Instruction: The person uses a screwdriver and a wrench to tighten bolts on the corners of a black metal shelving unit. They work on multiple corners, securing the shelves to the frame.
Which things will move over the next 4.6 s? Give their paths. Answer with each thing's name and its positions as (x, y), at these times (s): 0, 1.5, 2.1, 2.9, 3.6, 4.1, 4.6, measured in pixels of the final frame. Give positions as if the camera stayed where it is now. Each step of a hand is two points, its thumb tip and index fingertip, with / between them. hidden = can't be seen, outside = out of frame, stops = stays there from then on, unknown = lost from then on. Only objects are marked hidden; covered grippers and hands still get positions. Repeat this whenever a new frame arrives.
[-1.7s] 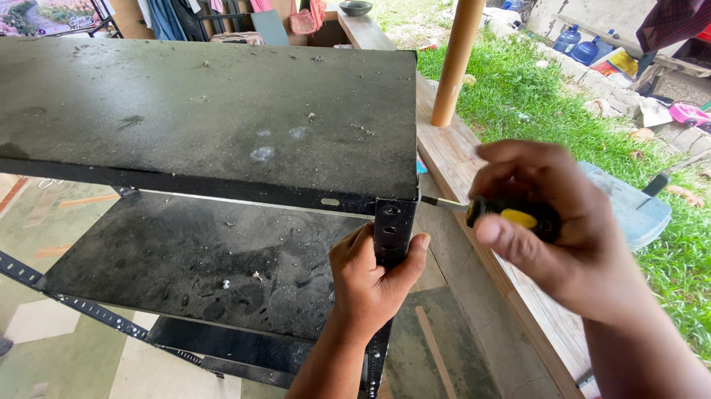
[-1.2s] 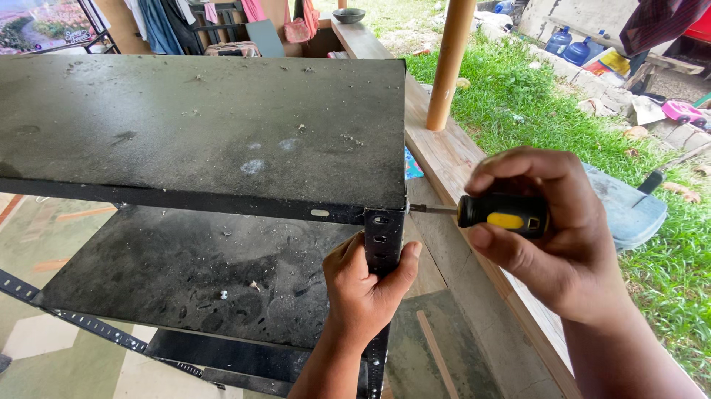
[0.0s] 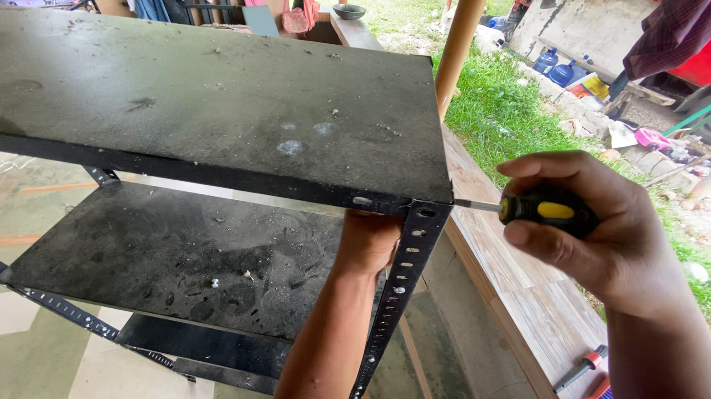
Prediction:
stubby black and yellow screwdriver: (539, 211) (502, 227) (500, 209) (490, 231) (491, 229) (488, 216) (498, 213)
right hand: (523, 233)/(519, 181) (459, 212)/(465, 207) (457, 203)/(454, 220) (463, 196)/(451, 220) (458, 201)/(452, 213) (457, 205)/(447, 208) (462, 221)/(471, 202)

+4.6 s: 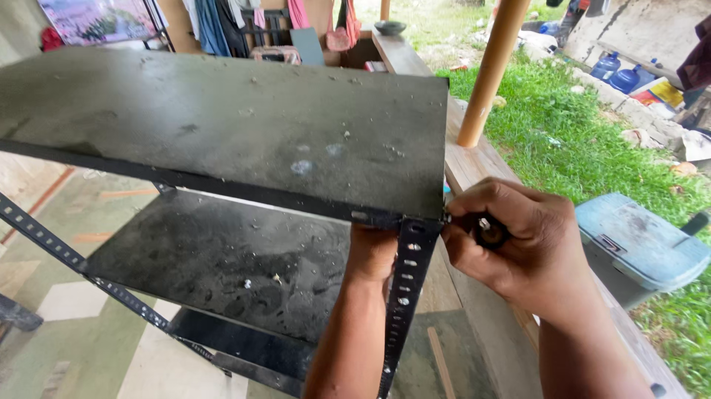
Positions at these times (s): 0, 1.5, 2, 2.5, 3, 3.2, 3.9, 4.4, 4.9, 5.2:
stubby black and yellow screwdriver: (488, 231) (444, 368) (298, 347) (260, 326) (280, 321) (283, 322) (284, 321) (302, 316) (308, 313) (320, 320)
small silver wrench: hidden (294, 335) (214, 320) (192, 290) (226, 286) (237, 288) (242, 289) (258, 274) (265, 282) (265, 271)
small silver bolt: (447, 217) (398, 326) (297, 319) (273, 293) (290, 291) (297, 289) (296, 290) hidden hidden hidden
small metal nut: hidden (368, 323) (276, 316) (241, 297) (264, 293) (271, 292) hidden hidden hidden hidden
left hand: (417, 229)/(411, 209) (360, 330)/(359, 317) (268, 323)/(271, 314) (236, 299)/(240, 293) (264, 296)/(266, 290) (270, 297)/(270, 291) (273, 296)/(271, 292) (255, 278)/(253, 274) (253, 281)/(253, 275) (259, 278)/(255, 272)
right hand: (454, 237)/(462, 219) (398, 361)/(411, 349) (269, 337)/(274, 332) (242, 306)/(247, 309) (267, 295)/(269, 300) (278, 288)/(274, 307) (280, 286)/(275, 308) (286, 295)/(289, 311) (284, 310)/(293, 313) (308, 330)/(321, 291)

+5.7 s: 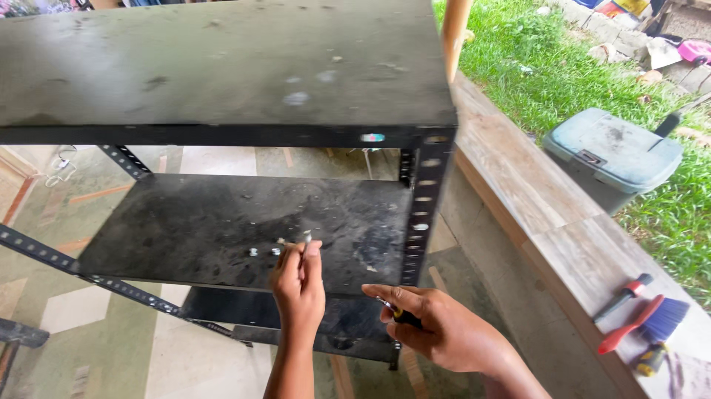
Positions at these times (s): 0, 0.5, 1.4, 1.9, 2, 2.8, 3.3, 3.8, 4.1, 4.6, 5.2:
stubby black and yellow screwdriver: (402, 315) (568, 254) (480, 82) (441, 15) (437, 11) outside outside outside outside outside (414, 9)
small silver wrench: (307, 242) (507, 210) hidden hidden hidden hidden hidden hidden hidden hidden hidden
left hand: (313, 245)/(317, 249) (511, 226)/(502, 203) (409, 57)/(401, 43) (384, 69)/(380, 53) (384, 70)/(381, 57) (378, 94)/(373, 84) (383, 89)/(372, 79) (384, 92)/(375, 81) (382, 93)/(374, 86) (367, 86)/(367, 85) (374, 67)/(364, 59)
right hand: (393, 329)/(367, 286) (554, 267)/(535, 222) (472, 95)/(458, 64) (438, 33)/(421, 1) (435, 29)/(418, 1) (429, 5)/outside outside outside/(413, 8) outside/(423, 4) (423, 3)/(418, 6) (422, 8)/(414, 2)

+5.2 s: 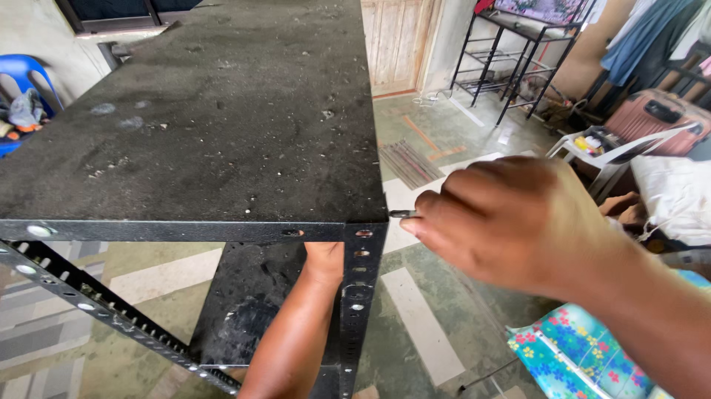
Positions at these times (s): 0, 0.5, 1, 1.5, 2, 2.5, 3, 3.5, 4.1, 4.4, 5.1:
stubby black and yellow screwdriver: (409, 214) (406, 210) (489, 199) (461, 211) (488, 207) (479, 206) (470, 221) (464, 242) (453, 239) (456, 240) (462, 235)
small silver bolt: (391, 214) (385, 207) (419, 209) (404, 207) (408, 214) (406, 217) (408, 230) (416, 226) hidden hidden (420, 242)
left hand: (371, 214)/(370, 194) (373, 223)/(378, 203) (376, 224)/(387, 220) (366, 216)/(380, 226) (371, 213)/(381, 227) (364, 207)/(376, 224) (361, 206)/(376, 225) (353, 213)/(359, 229) (381, 217)/(374, 202) (385, 219)/(379, 202) (378, 219)/(372, 202)
right hand: (417, 227)/(441, 215) (409, 223)/(445, 232) (475, 196)/(465, 185) (459, 214)/(445, 200) (486, 216)/(493, 167) (476, 229)/(472, 181) (447, 241)/(438, 193) (432, 213)/(428, 212) (417, 207)/(411, 204) (419, 206)/(413, 211) (408, 223)/(411, 210)

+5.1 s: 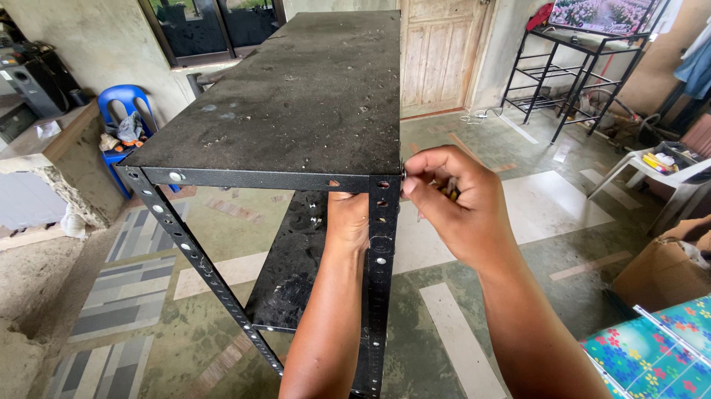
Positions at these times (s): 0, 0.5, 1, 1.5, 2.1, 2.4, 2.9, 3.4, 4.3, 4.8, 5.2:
stubby black and yellow screwdriver: (449, 190) (451, 189) (449, 186) (459, 187) (423, 193) (413, 195) (400, 197) (445, 156) (420, 157) (419, 154) (420, 150)
small silver wrench: hidden hidden hidden hidden (325, 217) (328, 238) hidden hidden (372, 190) (372, 192) (378, 189)
small silver bolt: (403, 174) (411, 173) (419, 175) (426, 177) (359, 234) (348, 243) (346, 247) hidden hidden hidden hidden
left hand: (391, 186)/(388, 173) (388, 181)/(383, 168) (392, 182)/(388, 171) (389, 182)/(386, 170) (343, 222)/(341, 222) (328, 247)/(323, 248) (344, 198)/(345, 196) (377, 142)/(372, 125) (364, 139)/(368, 130) (359, 132)/(370, 129) (365, 135)/(376, 140)
right hand: (408, 179)/(411, 171) (407, 176)/(412, 165) (414, 168)/(412, 178) (416, 179)/(422, 176) (378, 222)/(379, 225) (346, 251)/(346, 246) (386, 204)/(386, 188) (436, 170)/(425, 142) (413, 170)/(400, 143) (409, 166)/(396, 140) (413, 163)/(398, 135)

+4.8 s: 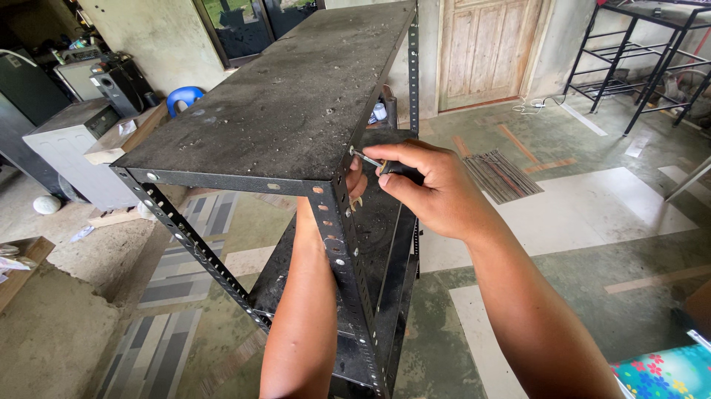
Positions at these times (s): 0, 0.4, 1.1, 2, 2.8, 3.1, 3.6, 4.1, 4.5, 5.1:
stubby black and yellow screwdriver: (392, 167) (393, 163) (394, 150) (390, 153) (399, 152) (398, 152) (400, 154) (394, 155) (370, 152) (398, 153)
left hand: (338, 144)/(352, 139) (339, 147)/(355, 151) (348, 153)/(360, 157) (350, 160)/(362, 163) (354, 173)/(361, 174) (350, 176)/(360, 178) (358, 185)/(369, 186) (349, 182)/(357, 202) (364, 181)/(369, 190) (368, 203)/(368, 209)
right hand: (381, 180)/(368, 153) (386, 177)/(370, 147) (377, 157)/(374, 151) (373, 160)/(385, 158) (375, 162)/(392, 162) (376, 161)/(392, 162) (379, 161)/(400, 173) (378, 159)/(401, 168) (377, 160)/(391, 159) (379, 157)/(404, 167)

